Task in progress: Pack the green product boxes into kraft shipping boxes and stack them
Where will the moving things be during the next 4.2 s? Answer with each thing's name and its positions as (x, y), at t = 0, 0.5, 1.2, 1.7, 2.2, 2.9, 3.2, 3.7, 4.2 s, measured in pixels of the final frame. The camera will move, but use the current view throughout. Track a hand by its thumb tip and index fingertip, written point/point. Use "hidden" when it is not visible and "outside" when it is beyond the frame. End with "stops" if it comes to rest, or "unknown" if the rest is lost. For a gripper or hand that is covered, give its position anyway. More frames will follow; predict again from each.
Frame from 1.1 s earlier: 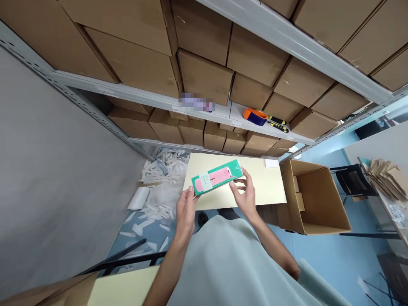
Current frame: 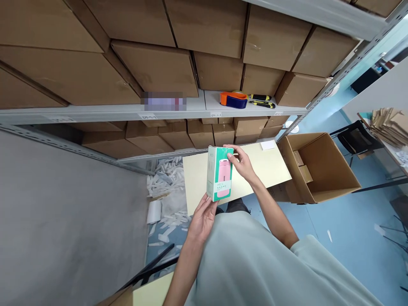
green and pink product box: (220, 173) (219, 171) (214, 171) (213, 171) (213, 173) (208, 175) (210, 175) (206, 195) (213, 165)
left hand: (212, 199)/(210, 191) (212, 197)/(209, 189) (213, 196)/(201, 188) (211, 192)/(205, 184) (209, 196)/(202, 186) (209, 198)/(195, 190) (192, 196)/(196, 196) (187, 179)/(200, 180) (193, 188)/(198, 187)
right hand: (226, 153)/(224, 147) (221, 154)/(225, 145) (211, 154)/(215, 144) (209, 155)/(213, 141) (211, 160)/(216, 147) (210, 163)/(217, 150) (214, 164)/(221, 152) (207, 218)/(207, 212) (218, 153)/(224, 145)

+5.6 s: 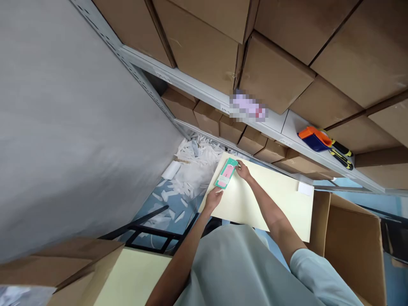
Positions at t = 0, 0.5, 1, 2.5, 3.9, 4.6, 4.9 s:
small kraft shipping box: hidden hidden hidden hidden (271, 297) (278, 217) (271, 211)
left hand: (227, 190)/(224, 191) (214, 210)/(214, 201) outside/(181, 290) outside (234, 278)/(223, 263) (252, 200)/(251, 188) (246, 195)/(247, 184)
right hand: (234, 166)/(236, 162) (237, 196)/(239, 184) (205, 288)/(201, 266) outside (295, 269)/(290, 260) (286, 222)/(284, 215) (280, 220)/(280, 211)

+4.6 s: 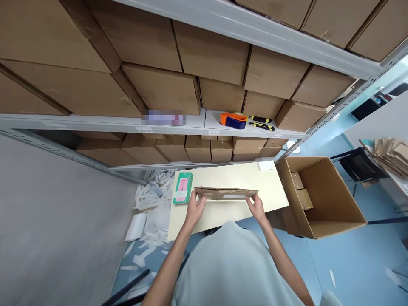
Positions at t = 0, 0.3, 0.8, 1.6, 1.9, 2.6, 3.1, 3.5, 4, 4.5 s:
small kraft shipping box: (226, 193) (220, 192) (222, 185) (227, 181) (230, 181) (237, 180) (234, 190) stops
left hand: (206, 195)/(203, 187) (203, 195)/(202, 186) (209, 185)/(199, 177) (218, 190)/(215, 190) (217, 191)/(216, 189) (216, 199)/(214, 200) (220, 203)/(216, 191) (220, 204)/(214, 197) (223, 205)/(221, 197) (228, 211)/(221, 197)
right hand: (247, 196)/(247, 193) (243, 198)/(246, 192) (247, 193)/(246, 190) (243, 196)/(242, 196) (249, 190)/(248, 196) (261, 176)/(259, 181) (254, 190)/(251, 187) (251, 194)/(246, 181) (249, 199)/(248, 183) (243, 202)/(242, 196)

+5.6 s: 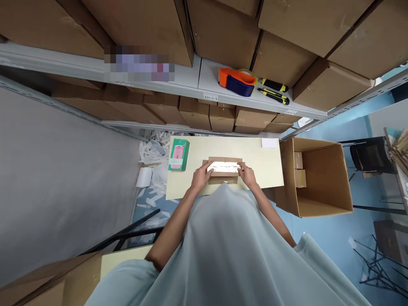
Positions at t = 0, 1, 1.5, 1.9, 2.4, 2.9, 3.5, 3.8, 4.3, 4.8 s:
small kraft shipping box: (224, 169) (216, 169) (216, 169) (216, 169) (216, 169) (216, 169) (216, 169) (216, 169) (215, 167) (218, 168)
orange and blue tape dispenser: (238, 82) (227, 77) (231, 106) (234, 150) (223, 173) (227, 179) (236, 180) (235, 164) (233, 164) (232, 165)
left hand: (212, 169)/(213, 161) (229, 91)/(233, 84) (224, 130)/(223, 124) (222, 168)/(222, 163) (205, 171)/(207, 162) (211, 177)/(212, 177) (199, 171)/(199, 173) (204, 160)/(202, 166) (205, 162)/(203, 166) (212, 165)/(208, 166)
right hand: (239, 169)/(236, 164) (236, 88)/(237, 79) (227, 114)/(227, 111) (222, 164)/(220, 157) (221, 187)/(222, 178) (227, 190)/(229, 182) (232, 185)/(244, 186) (229, 170)/(242, 169) (226, 170)/(241, 169) (225, 172)/(239, 169)

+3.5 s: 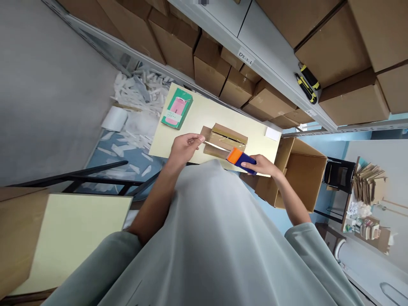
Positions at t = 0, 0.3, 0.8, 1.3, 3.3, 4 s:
small kraft shipping box: (224, 142) (224, 142) (221, 139) (222, 141) (237, 145) (239, 145)
orange and blue tape dispenser: (241, 160) (243, 144) (239, 144) (237, 145) (258, 154) (273, 50)
left hand: (207, 138)/(204, 140) (213, 127)/(206, 133) (209, 131)/(204, 134) (214, 136)/(208, 135) (220, 137)/(217, 129) (278, 77)/(289, 58)
right hand: (239, 164)/(246, 168) (238, 147)/(248, 151) (233, 146)/(245, 151) (230, 149)/(243, 150) (256, 154)/(259, 158) (280, 68)/(280, 61)

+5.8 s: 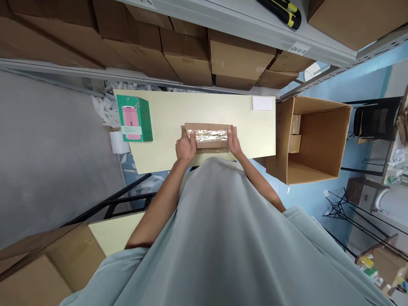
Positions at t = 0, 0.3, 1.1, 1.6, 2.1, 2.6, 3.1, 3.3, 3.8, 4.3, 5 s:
small kraft shipping box: (208, 138) (209, 139) (207, 132) (206, 134) (205, 131) (204, 132) (206, 134) (204, 132) (206, 134) (207, 135) (200, 158)
left hand: (194, 130)/(186, 129) (210, 134)/(184, 123) (185, 136)/(184, 130) (191, 154)/(191, 143) (185, 133)/(182, 126) (175, 144)/(164, 135) (186, 141)/(189, 141) (190, 148)/(189, 150) (194, 149)/(184, 134) (191, 151)/(178, 140) (180, 175)/(170, 165)
right hand: (230, 129)/(233, 123) (217, 133)/(231, 124) (229, 131)/(231, 130) (225, 142)/(227, 144) (225, 128)/(227, 127) (236, 137)/(237, 132) (229, 131)/(222, 124) (226, 129)/(221, 116) (224, 122)/(220, 119) (228, 141)/(233, 130) (215, 166)/(219, 154)

